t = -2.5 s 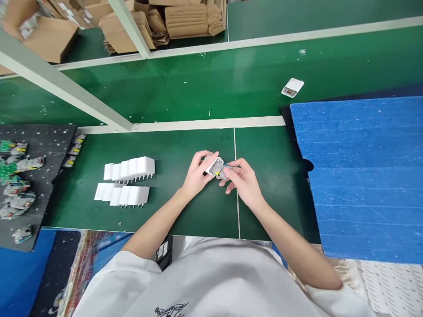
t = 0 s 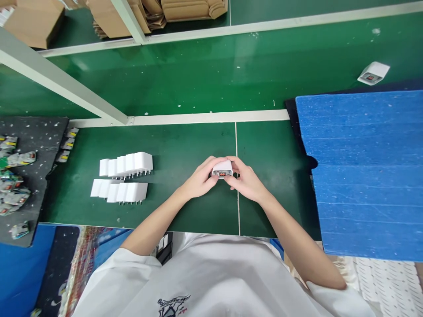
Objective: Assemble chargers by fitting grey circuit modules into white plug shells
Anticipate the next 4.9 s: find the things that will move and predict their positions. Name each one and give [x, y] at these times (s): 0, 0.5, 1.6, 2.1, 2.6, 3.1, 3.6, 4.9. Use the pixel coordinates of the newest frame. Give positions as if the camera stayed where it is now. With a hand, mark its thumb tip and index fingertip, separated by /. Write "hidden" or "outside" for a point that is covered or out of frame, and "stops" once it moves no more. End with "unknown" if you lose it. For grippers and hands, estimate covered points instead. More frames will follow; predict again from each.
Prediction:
white plug shell: [222, 168] [222, 171] [203, 150] [288, 62] [325, 60] stops
white plug shell: [104, 166] [104, 166] [104, 166] [137, 162] [166, 158] [206, 145] [206, 157] [211, 164]
grey circuit module: [222, 173] [222, 176] [215, 150] hidden hidden hidden hidden hidden
grey circuit module: hidden hidden hidden hidden hidden outside [219, 163] [218, 165]
left hand: [219, 172]/[228, 161] [216, 176]/[227, 163] [208, 162]/[206, 141] unknown
right hand: [224, 178]/[220, 162] [226, 179]/[221, 165] [215, 150]/[219, 140] [254, 68]/[261, 70] outside outside [214, 168]/[213, 157] [210, 169]/[219, 156]

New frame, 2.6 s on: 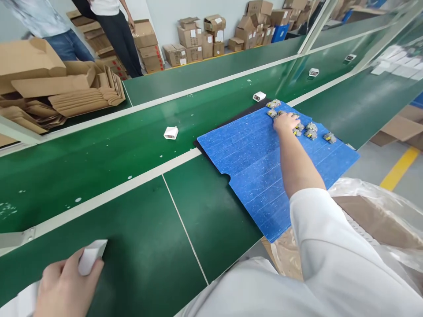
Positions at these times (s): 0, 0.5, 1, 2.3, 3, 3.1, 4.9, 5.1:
white plug shell: [93, 255] [137, 213] [134, 230] [129, 241] [131, 232] [130, 235] [164, 144] [164, 144]
white plug shell: outside outside outside outside outside outside [103, 233] [135, 217]
grey circuit module: hidden [261, 119] [148, 228] [152, 229] [154, 223] [154, 225] hidden hidden
left hand: [96, 257]/[90, 231] [138, 218]/[135, 209] [149, 223]/[137, 219] [153, 225]/[146, 216] [152, 230]/[156, 211] [153, 231]/[157, 213] [111, 232]/[107, 221] [133, 223]/[126, 219]
right hand: [270, 109]/[266, 113] [244, 112]/[254, 113] [140, 239]/[144, 224] [142, 239]/[151, 218] [151, 228]/[153, 205] [152, 229]/[151, 211] [267, 118]/[266, 114] [264, 116]/[267, 112]

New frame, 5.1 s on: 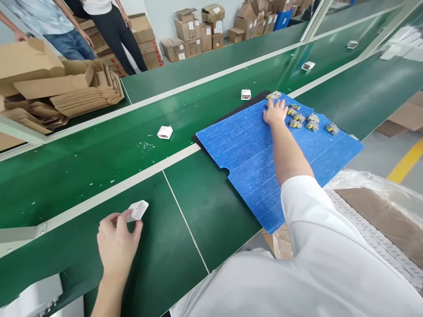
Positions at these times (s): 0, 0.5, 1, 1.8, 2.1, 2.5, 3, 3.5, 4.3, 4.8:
white plug shell: [137, 210] [134, 220] [125, 235] [125, 233] [123, 235] [121, 235] [123, 236] [114, 242] [103, 248] [105, 246]
grey circuit module: hidden [215, 137] [150, 220] [153, 220] [154, 221] [152, 220] [152, 223] [148, 228] [143, 235] [145, 230]
left hand: [137, 217]/[130, 213] [147, 218]/[136, 215] [153, 221]/[148, 207] [157, 220]/[151, 206] [157, 220]/[150, 207] [157, 220]/[150, 207] [159, 220]/[150, 208] [151, 220]/[143, 213] stops
right hand: [264, 108]/[267, 105] [214, 146]/[215, 131] [150, 228]/[153, 202] [152, 229]/[150, 206] [153, 229]/[150, 207] [149, 228]/[152, 204] [150, 232]/[146, 210] [151, 236]/[135, 221] [153, 239]/[134, 224] [151, 235]/[133, 215]

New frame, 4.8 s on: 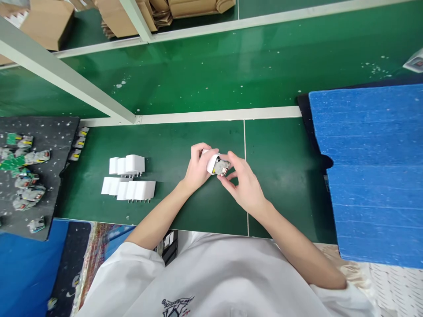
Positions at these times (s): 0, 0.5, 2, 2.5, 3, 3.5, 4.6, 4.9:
white plug shell: [213, 163] [223, 170] [240, 76] [335, 68] stops
white plug shell: [113, 166] [113, 166] hidden hidden hidden [219, 158] [218, 164] [220, 165]
grey circuit module: hidden hidden hidden hidden outside [406, 89] [227, 167] [226, 169]
left hand: [220, 161]/[220, 150] [232, 182]/[235, 156] [127, 153]/[118, 157] unknown
right hand: [221, 174]/[222, 147] [223, 172]/[224, 164] [236, 93]/[244, 78] outside outside [383, 102]/[409, 68] [224, 168]/[228, 162] [223, 167]/[227, 163]

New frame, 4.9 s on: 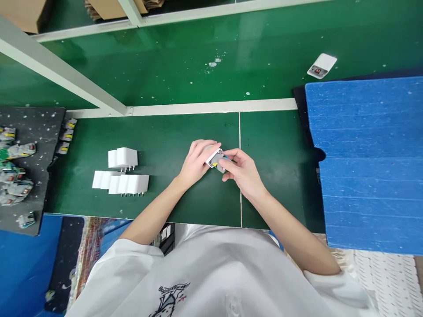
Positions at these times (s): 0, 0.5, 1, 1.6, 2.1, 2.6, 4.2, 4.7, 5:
white plug shell: [213, 158] [216, 157] [219, 156] [222, 158] [225, 166] [219, 159] [245, 64] [324, 57] [324, 57]
left hand: [215, 156]/[221, 145] [219, 162]/[219, 141] [219, 163]/[220, 143] [220, 163]/[224, 147] [223, 177]/[231, 151] [218, 164]/[226, 151] [127, 149]/[122, 145] unknown
right hand: [216, 160]/[221, 156] [216, 163]/[223, 155] [219, 164]/[227, 161] [220, 163]/[229, 160] [222, 164]/[220, 153] [221, 167]/[223, 152] [240, 82]/[249, 67] outside outside

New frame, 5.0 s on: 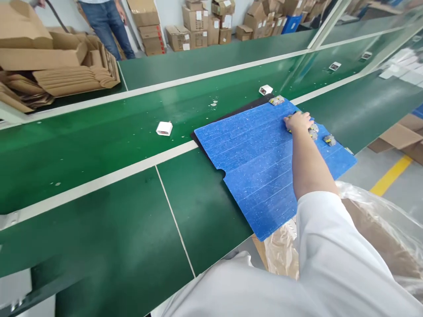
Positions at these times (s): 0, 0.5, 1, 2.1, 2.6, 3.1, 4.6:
white plug shell: hidden [130, 226] [129, 242] [113, 237] [115, 237] [117, 239] [132, 228]
grey circuit module: [289, 121] [248, 125] [153, 234] [139, 224] [143, 224] [145, 228] [149, 227]
right hand: [277, 107]/[285, 114] [233, 130]/[247, 122] [128, 259]/[163, 220] [131, 231]/[150, 216] [139, 232]/[149, 221] [135, 241]/[142, 221] [152, 231]/[150, 212]

